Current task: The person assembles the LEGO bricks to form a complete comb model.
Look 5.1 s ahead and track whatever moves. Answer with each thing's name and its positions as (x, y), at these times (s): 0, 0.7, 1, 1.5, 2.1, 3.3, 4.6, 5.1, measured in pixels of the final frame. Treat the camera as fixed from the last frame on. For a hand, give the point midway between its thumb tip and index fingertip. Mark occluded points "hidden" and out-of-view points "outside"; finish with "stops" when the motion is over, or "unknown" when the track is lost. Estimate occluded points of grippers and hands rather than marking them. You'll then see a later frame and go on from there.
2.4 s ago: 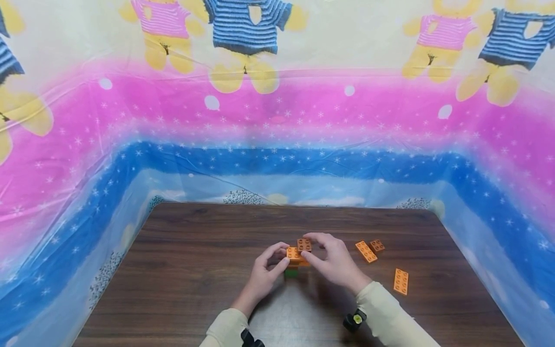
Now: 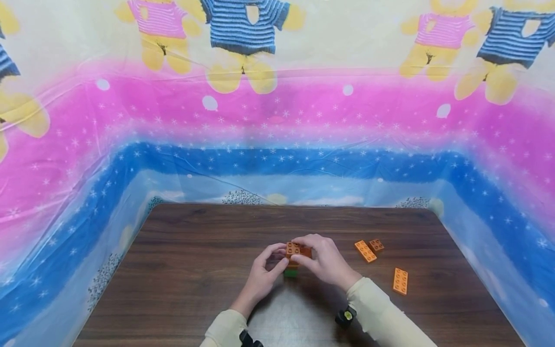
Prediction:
right hand: (285, 246) (286, 246) (287, 244) (287, 245) (287, 245) (287, 246) (298, 238) (326, 239)

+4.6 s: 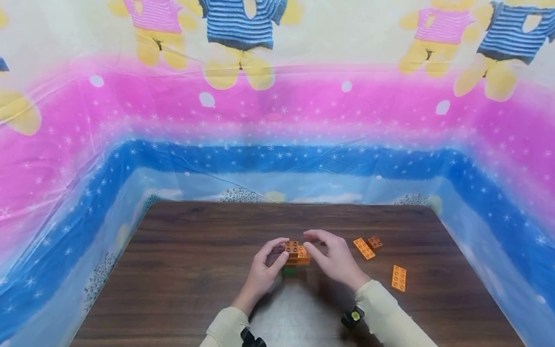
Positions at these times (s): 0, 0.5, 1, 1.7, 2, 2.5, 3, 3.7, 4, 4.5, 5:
orange rectangular LEGO plate: (363, 248) (363, 248) (363, 248) (364, 248) (364, 248) (363, 249) (362, 246) (350, 243) (347, 243) (340, 241) (332, 241)
right hand: (297, 237) (325, 237) (343, 241) (353, 245) (354, 247) (354, 248) (353, 245) (342, 240) (339, 242) (335, 240) (328, 240)

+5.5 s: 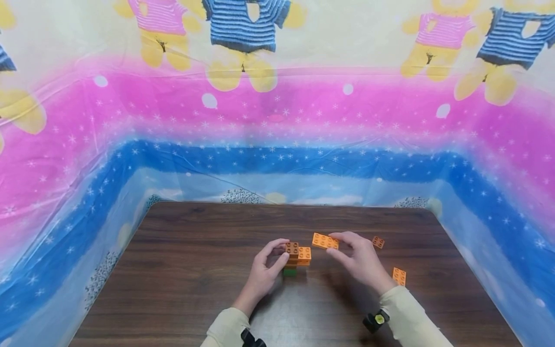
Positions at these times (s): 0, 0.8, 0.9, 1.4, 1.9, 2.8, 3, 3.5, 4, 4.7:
orange rectangular LEGO plate: (325, 242) (315, 241) (313, 241) (307, 243) (302, 245) stops
right hand: (321, 240) (310, 239) (308, 239) (303, 240) (296, 243) (294, 243) stops

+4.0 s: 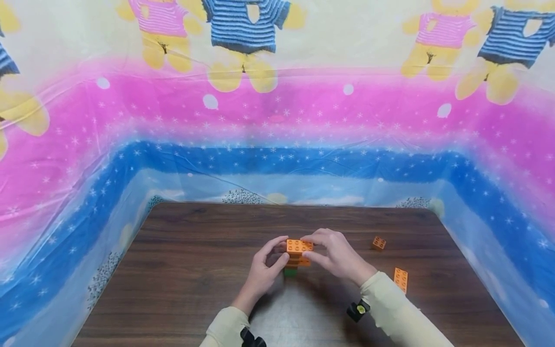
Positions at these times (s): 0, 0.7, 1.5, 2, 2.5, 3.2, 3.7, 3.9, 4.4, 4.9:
brown square LEGO brick: (379, 243) (379, 243) (379, 243) (379, 243) (379, 243) (379, 243) (379, 243) (378, 243) (376, 245) (363, 240)
right hand: (295, 243) (292, 243) (290, 243) (308, 232) (338, 227) (359, 231) (364, 238) (364, 240) (362, 241) (350, 236)

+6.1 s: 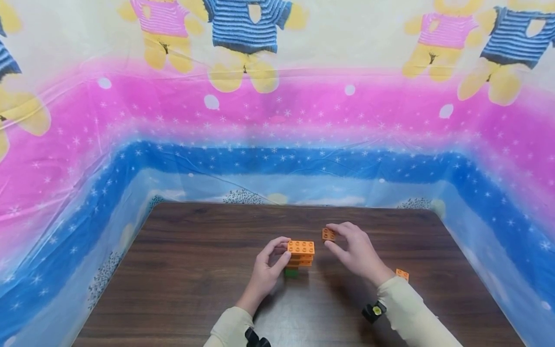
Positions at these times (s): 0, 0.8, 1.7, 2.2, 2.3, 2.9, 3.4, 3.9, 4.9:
brown square LEGO brick: (329, 234) (307, 237) (297, 241) stops
right hand: (318, 232) (299, 235) (290, 239) (288, 239) (288, 240) (288, 240) (292, 239) (291, 240) (303, 234)

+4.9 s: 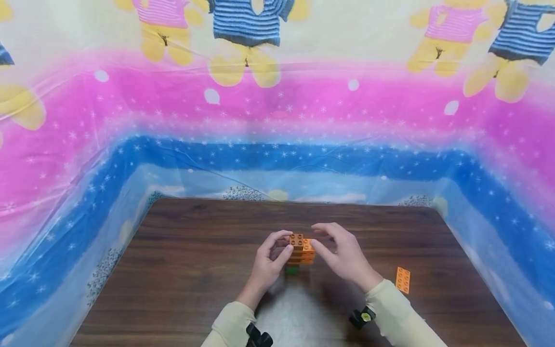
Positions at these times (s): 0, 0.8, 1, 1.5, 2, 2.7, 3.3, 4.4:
orange rectangular LEGO plate: (402, 280) (402, 280) (402, 280) (405, 278) (402, 274) (367, 246) (323, 236) (305, 239)
right hand: (304, 232) (373, 249) (383, 256) (391, 270) (390, 269) (353, 241) (312, 232) (294, 235)

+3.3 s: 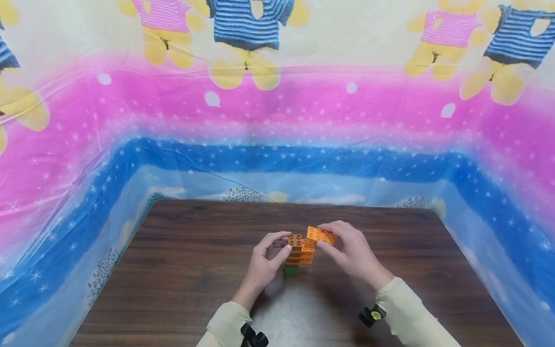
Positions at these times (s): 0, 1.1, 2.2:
orange rectangular LEGO plate: (320, 235) (303, 238) (301, 237)
right hand: (311, 232) (293, 235) (291, 235)

